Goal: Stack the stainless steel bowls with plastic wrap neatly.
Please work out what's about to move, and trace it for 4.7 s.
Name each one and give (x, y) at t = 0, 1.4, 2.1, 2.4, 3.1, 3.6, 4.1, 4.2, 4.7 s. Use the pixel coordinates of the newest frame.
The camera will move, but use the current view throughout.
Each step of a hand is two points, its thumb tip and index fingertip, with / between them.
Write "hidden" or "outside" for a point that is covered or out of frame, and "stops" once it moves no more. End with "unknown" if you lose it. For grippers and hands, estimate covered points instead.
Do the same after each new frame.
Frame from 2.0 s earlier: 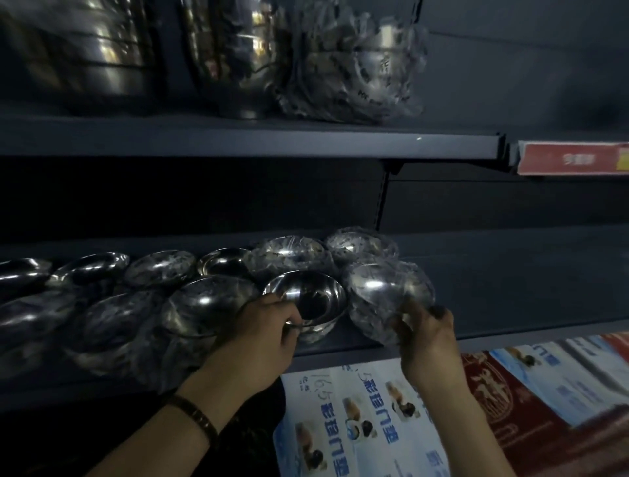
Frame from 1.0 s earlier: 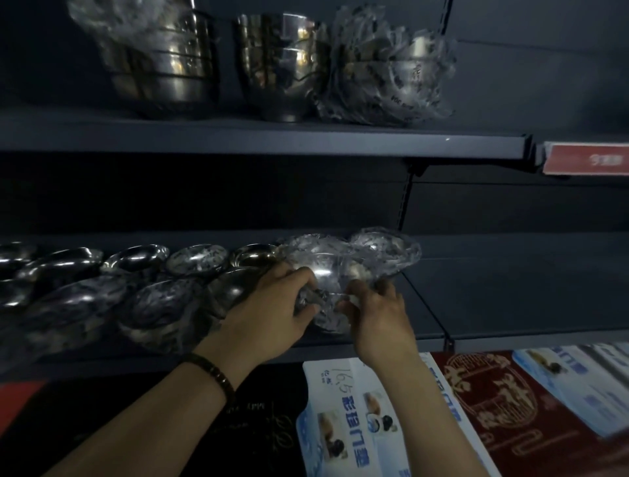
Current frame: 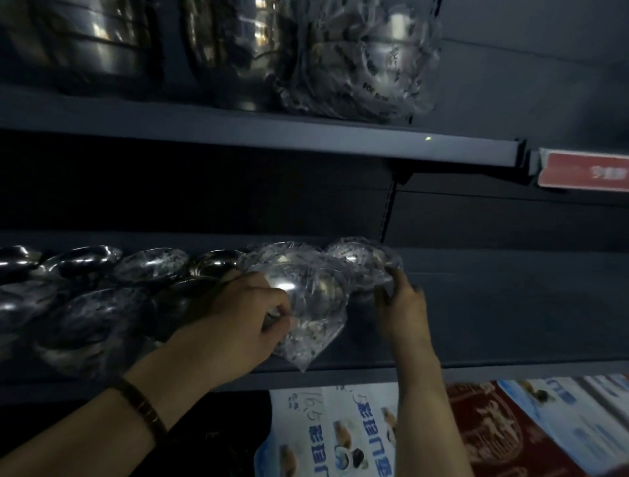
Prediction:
steel bowl in clear plastic wrap: (305, 293) (292, 368) stops
steel bowl in printed plastic wrap: (362, 263) (371, 264) (334, 263) (345, 259) (375, 262) (377, 274) (370, 270) (372, 266) (343, 253)
left hand: (296, 318)/(287, 319) (339, 304)/(312, 272) (354, 274)/(300, 240) (350, 273)/(305, 239) (359, 261)/(330, 237) (340, 263)/(341, 265) (357, 257)/(361, 265) (363, 257)/(368, 266) (347, 260)/(336, 246)
right hand: (379, 293)/(384, 266) (402, 284)/(398, 296) (374, 288)/(354, 289) (371, 287)/(364, 272) (361, 307)/(407, 249) (422, 288)/(388, 272) (426, 272)/(420, 258) (404, 273)/(445, 231) (345, 290)/(358, 229)

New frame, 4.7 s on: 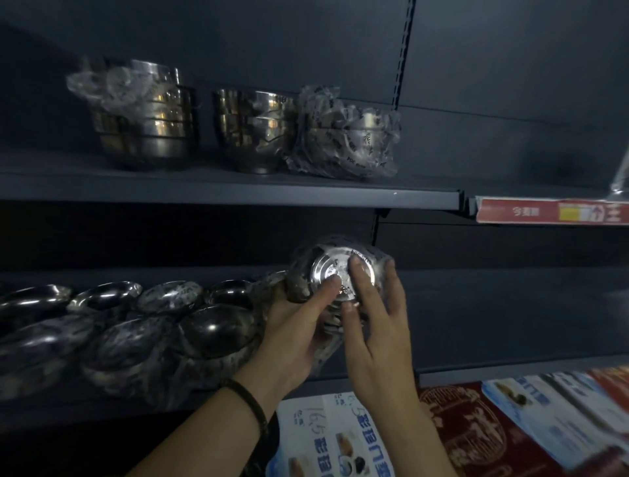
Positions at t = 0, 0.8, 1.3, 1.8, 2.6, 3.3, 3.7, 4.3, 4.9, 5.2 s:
steel bowl in clear plastic wrap: (318, 344) (318, 344) (318, 344) (318, 344) (293, 342) (300, 343) (339, 341) (355, 333) stops
steel bowl in printed plastic wrap: (339, 278) (330, 276) (329, 277) (328, 278) (299, 305) (303, 302) (342, 304) (356, 299) stops
steel bowl in printed plastic wrap: (268, 289) (268, 289) (268, 289) (268, 289) (268, 289) (268, 289) (268, 289) (298, 276) (292, 281) (299, 261)
left hand: (343, 283)/(334, 273) (326, 288)/(335, 281) (329, 292)/(332, 272) (309, 317)/(315, 304) (250, 304)/(279, 305) (292, 316)/(284, 299) (324, 311)/(309, 288) (295, 297)/(299, 287) (277, 297)/(290, 297) (280, 278)/(286, 278)
right hand: (343, 305)/(349, 261) (328, 328)/(320, 311) (372, 291)/(372, 287) (356, 298)/(370, 277) (321, 306)/(336, 298) (321, 311)/(336, 305) (361, 308)/(375, 293) (363, 332)/(391, 292) (359, 330)/(387, 292) (360, 325)/(394, 290)

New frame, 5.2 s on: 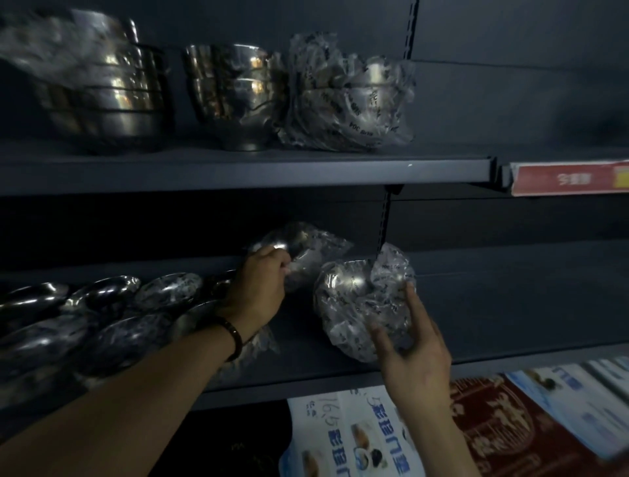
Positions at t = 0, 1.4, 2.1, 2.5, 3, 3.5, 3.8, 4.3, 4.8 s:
steel bowl in clear plastic wrap: (362, 332) (371, 327) (367, 313) (363, 306) stops
steel bowl in printed plastic wrap: (364, 292) (379, 307) (368, 294) (365, 287) stops
steel bowl in printed plastic wrap: (298, 252) (367, 271) (367, 268) stops
steel bowl in thin plastic wrap: (201, 321) hidden (222, 331) (216, 340) (224, 339) (255, 257) (313, 234) (375, 251) (360, 245)
left hand: (281, 269)/(288, 268) (372, 290)/(379, 297) (267, 332)/(274, 321) (198, 369)/(203, 350) (200, 349)/(210, 345) (230, 289)/(234, 281) (295, 264)/(298, 258) (364, 263)/(366, 264) (355, 265)/(360, 266)
right hand: (371, 321)/(410, 280) (374, 330)/(421, 281) (364, 330)/(410, 288) (258, 364)/(266, 330) (311, 344)/(319, 322) (368, 332)/(396, 295) (370, 333)/(397, 292) (375, 340)/(405, 293) (350, 330)/(387, 287)

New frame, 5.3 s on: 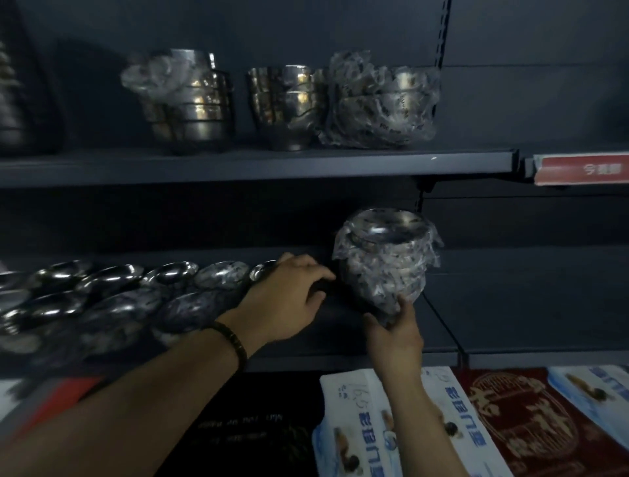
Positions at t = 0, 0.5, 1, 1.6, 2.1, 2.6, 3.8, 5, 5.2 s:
small steel bowl in printed plastic wrap: (189, 315) (194, 318) (199, 318) (200, 318) (195, 331) (196, 339) (197, 335) (191, 339) (191, 339)
small bare steel bowl: (263, 271) (263, 271) (269, 277) (266, 276) (194, 289) (190, 307) (194, 308) (199, 323) (199, 323)
small steel bowl in printed plastic wrap: (222, 275) (222, 275) (222, 275) (222, 275) (222, 275) (222, 275) (219, 275) (184, 285) (184, 294)
left hand: (323, 291)/(336, 273) (191, 346)/(196, 325) (185, 333)/(186, 335) (183, 338)/(183, 325) (147, 347)/(138, 320) (157, 342)/(144, 303) (169, 324)/(171, 319) (147, 326)/(139, 304) (131, 330)/(130, 314)
right hand: (368, 314)/(395, 294) (285, 328)/(290, 310) (271, 310)/(281, 278) (269, 294)/(272, 288) (200, 307)/(200, 302) (194, 324)/(197, 313) (239, 294)/(235, 289) (198, 303)/(200, 294) (196, 313)/(197, 307)

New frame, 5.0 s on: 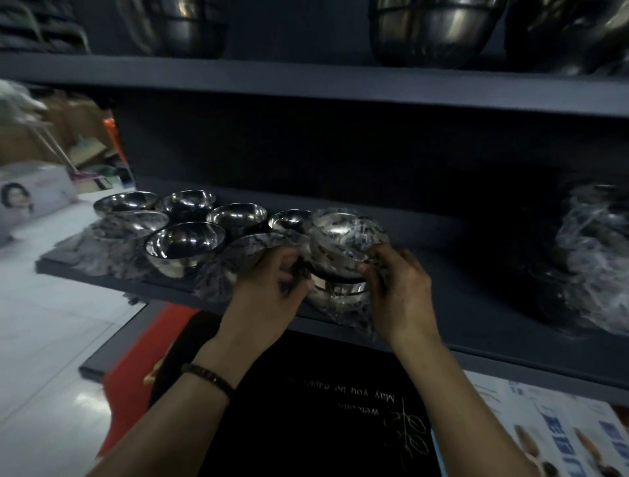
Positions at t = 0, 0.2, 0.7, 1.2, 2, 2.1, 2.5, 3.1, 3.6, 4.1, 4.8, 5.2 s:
small steel bowl in printed plastic wrap: (339, 303) (339, 303) (339, 303) (339, 303) (339, 303) (339, 303) (339, 303) (339, 303) (335, 299) (372, 298) stops
small bare steel bowl: (338, 283) (338, 283) (338, 283) (338, 283) (338, 283) (338, 283) (338, 283) (338, 283) (339, 282) (376, 280) (382, 278) (382, 278)
small steel bowl in printed plastic wrap: (343, 242) (339, 251) (339, 252) (338, 253) hidden hidden hidden (340, 256) (346, 253) (384, 253) (389, 249) (389, 249)
steel bowl in loose printed plastic wrap: (251, 256) (251, 256) (264, 258) (258, 258) (353, 230) (353, 233) (354, 233) (260, 227) (262, 261) (267, 259) (276, 274) (276, 274)
small bare steel bowl: (290, 222) (290, 222) (290, 222) (290, 222) (290, 222) (290, 222) (290, 222) (290, 222) (290, 222) (290, 222) (305, 220) (302, 222)
left hand: (308, 281)/(301, 254) (289, 282)/(289, 264) (269, 277)/(268, 270) (256, 275)/(263, 274) (340, 246)/(349, 246) (344, 252)/(352, 252) (344, 247)/(350, 250) (242, 250)/(253, 238) (251, 287)/(262, 280) (267, 284)/(265, 271) (305, 231)/(300, 225) (301, 230)/(299, 236)
right hand: (365, 267)/(366, 256) (358, 278)/(359, 270) (354, 280)/(348, 270) (338, 310)/(346, 257) (354, 306)/(393, 261) (354, 307)/(391, 261) (358, 312)/(391, 266) (351, 296)/(363, 259) (350, 292)/(361, 270) (389, 296)/(401, 268) (384, 297)/(405, 260) (389, 294)/(417, 253)

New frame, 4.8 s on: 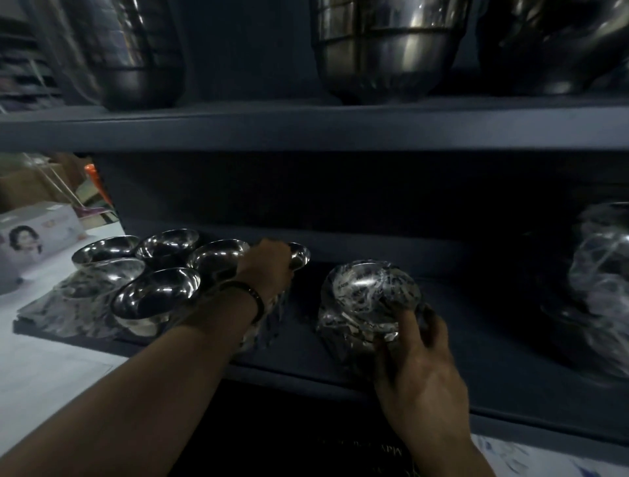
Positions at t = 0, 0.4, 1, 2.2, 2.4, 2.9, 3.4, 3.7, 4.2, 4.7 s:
small steel bowl in printed plastic wrap: (364, 344) (364, 344) (364, 344) (369, 338) (364, 334) (405, 340) (405, 340) (405, 340) (405, 340) hidden
small bare steel bowl: (370, 327) (370, 327) (370, 327) (384, 339) (378, 337) (348, 334) hidden hidden hidden hidden
small steel bowl in printed plastic wrap: (374, 294) (374, 294) (374, 294) (386, 323) (379, 321) (347, 319) hidden hidden hidden hidden
steel bowl in loose printed plastic wrap: (258, 320) (258, 320) (258, 320) (258, 320) (244, 302) (255, 305) (261, 317) (265, 313) (269, 294) (273, 300)
small bare steel bowl: (288, 257) (285, 259) (324, 233) (380, 285) (376, 285) (376, 280) stops
bare steel bowl: (217, 259) (217, 259) (217, 259) (217, 259) (217, 259) (217, 259) (212, 258) (217, 256) (244, 245) (256, 271)
left hand: (288, 270)/(283, 263) (283, 269)/(283, 276) (315, 262)/(319, 259) (365, 317)/(374, 298) (279, 332)/(284, 317) (219, 346)/(222, 336) (210, 337)/(210, 320) (215, 334)/(213, 316) (238, 328)/(229, 288) (238, 327)/(232, 291)
right hand: (372, 351)/(394, 305) (377, 347)/(406, 297) (388, 356)/(414, 309) (382, 364)/(411, 306) (374, 365)/(402, 316) (260, 347)/(257, 345) (226, 274)/(222, 269) (231, 264)/(227, 265) (258, 261)/(256, 262) (267, 291)/(261, 289)

